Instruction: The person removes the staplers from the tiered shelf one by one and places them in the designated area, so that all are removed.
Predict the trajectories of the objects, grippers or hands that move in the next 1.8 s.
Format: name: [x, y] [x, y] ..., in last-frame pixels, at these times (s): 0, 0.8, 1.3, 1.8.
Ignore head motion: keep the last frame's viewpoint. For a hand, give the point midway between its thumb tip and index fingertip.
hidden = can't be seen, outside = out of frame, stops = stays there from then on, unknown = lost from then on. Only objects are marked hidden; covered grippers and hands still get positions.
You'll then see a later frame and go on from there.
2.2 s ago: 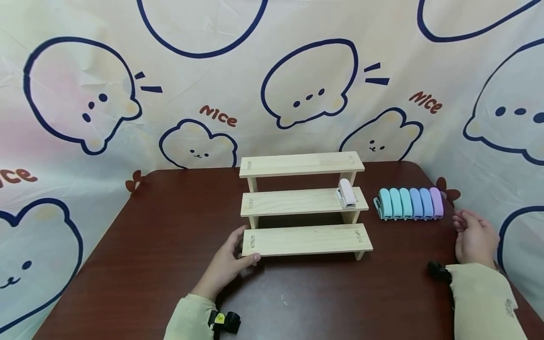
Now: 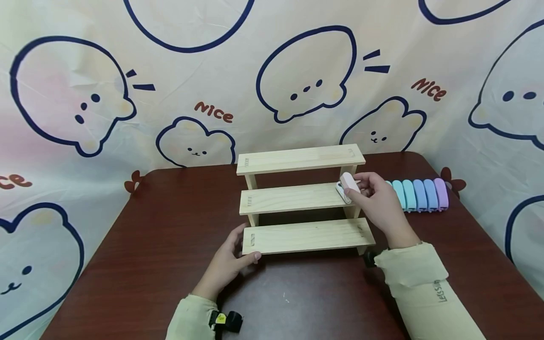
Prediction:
pale pink mini stapler: [348, 186] [380, 202] [400, 211] hidden
right hand: [344, 183] [376, 198] [398, 209] unknown

